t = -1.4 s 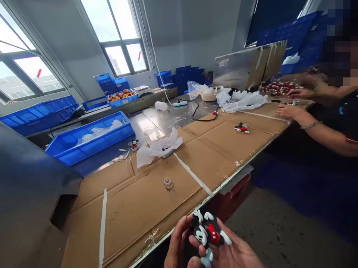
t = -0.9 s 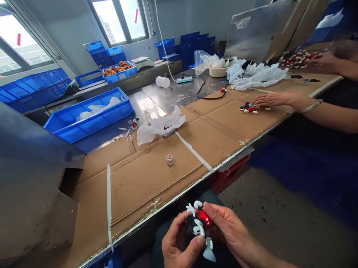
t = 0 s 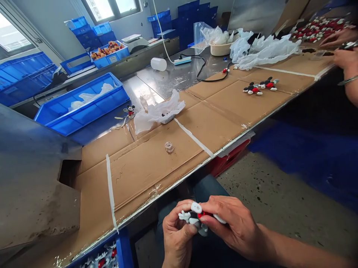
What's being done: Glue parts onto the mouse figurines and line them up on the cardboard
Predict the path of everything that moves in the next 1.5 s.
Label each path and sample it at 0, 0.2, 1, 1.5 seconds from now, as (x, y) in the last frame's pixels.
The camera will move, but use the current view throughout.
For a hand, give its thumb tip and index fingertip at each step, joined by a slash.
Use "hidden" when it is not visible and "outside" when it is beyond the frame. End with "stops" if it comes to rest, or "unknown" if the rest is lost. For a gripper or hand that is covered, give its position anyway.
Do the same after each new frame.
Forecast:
left hand: (195, 227)/(192, 208) (197, 222)/(190, 206) (199, 217)/(186, 200) (198, 224)/(187, 211)
right hand: (206, 220)/(198, 214) (202, 218)/(195, 213) (193, 204)/(194, 215) (188, 206)/(196, 227)

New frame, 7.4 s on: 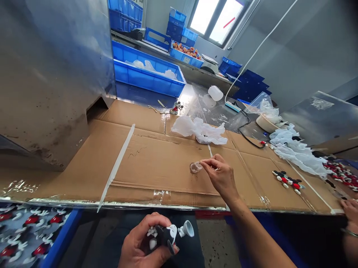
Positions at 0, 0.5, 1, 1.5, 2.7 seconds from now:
black, red and white mouse figurine: (166, 234) (164, 238) (171, 237) (181, 256) (180, 258)
tiny black figurine part: (200, 162) (198, 163) (213, 189) (189, 240) hidden
left hand: (177, 246)/(170, 230) (175, 249)/(169, 232) (176, 241)/(172, 232) (182, 258)/(187, 246) (183, 261)/(188, 249)
right hand: (202, 160)/(200, 165) (202, 161)/(199, 166) (214, 185)/(212, 191) (194, 234)/(192, 245) (193, 238)/(188, 251)

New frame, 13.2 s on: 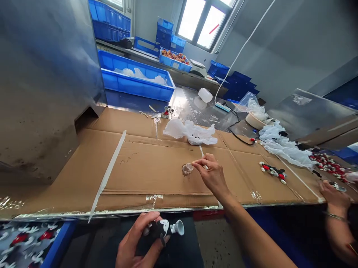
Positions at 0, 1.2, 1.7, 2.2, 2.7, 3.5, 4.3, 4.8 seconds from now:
black, red and white mouse figurine: hidden (162, 232) (172, 244) (171, 249) (170, 249) (170, 250) (171, 254) (167, 258)
tiny black figurine part: (191, 165) (196, 180) (178, 232) hidden hidden hidden hidden hidden
right hand: (193, 159)/(192, 166) (198, 177)/(198, 184) (181, 228)/(180, 238) (182, 230)/(179, 243) (179, 231)/(176, 243) (178, 233)/(175, 245) (179, 237)/(173, 244) (179, 239)/(171, 249)

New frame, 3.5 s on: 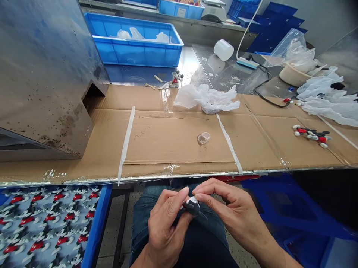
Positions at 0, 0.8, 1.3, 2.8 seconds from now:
black, red and white mouse figurine: (191, 205) (193, 208) (188, 211) (190, 213)
left hand: (191, 210)/(190, 190) (193, 212)/(190, 191) (195, 217)/(184, 191) (196, 217)/(178, 193)
right hand: (197, 193)/(195, 202) (199, 195)/(193, 201) (200, 197)/(192, 205) (205, 194)/(199, 206)

